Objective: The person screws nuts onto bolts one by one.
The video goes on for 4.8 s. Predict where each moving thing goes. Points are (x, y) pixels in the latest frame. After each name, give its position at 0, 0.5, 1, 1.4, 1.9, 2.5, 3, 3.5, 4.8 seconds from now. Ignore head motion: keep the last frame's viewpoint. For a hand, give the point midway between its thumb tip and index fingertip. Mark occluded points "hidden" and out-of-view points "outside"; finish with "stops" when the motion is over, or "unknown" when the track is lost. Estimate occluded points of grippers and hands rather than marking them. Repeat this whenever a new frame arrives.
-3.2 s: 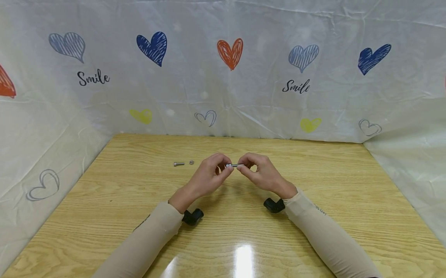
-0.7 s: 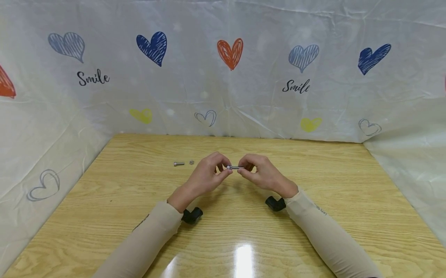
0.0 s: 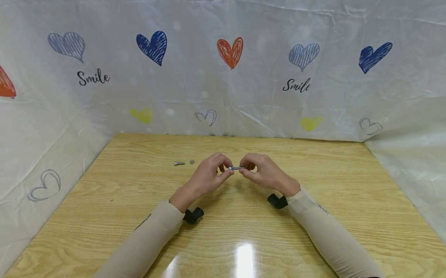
long silver bolt: (236, 168) (236, 165) (236, 159) (236, 156) (236, 154) (235, 156) stops
silver hex nut: (231, 168) (232, 165) (232, 159) (232, 156) (233, 154) (232, 156) stops
left hand: (219, 170) (220, 166) (219, 161) (219, 158) (220, 155) (218, 158) (218, 158) (218, 159) (215, 161)
right hand: (226, 170) (227, 167) (226, 161) stops

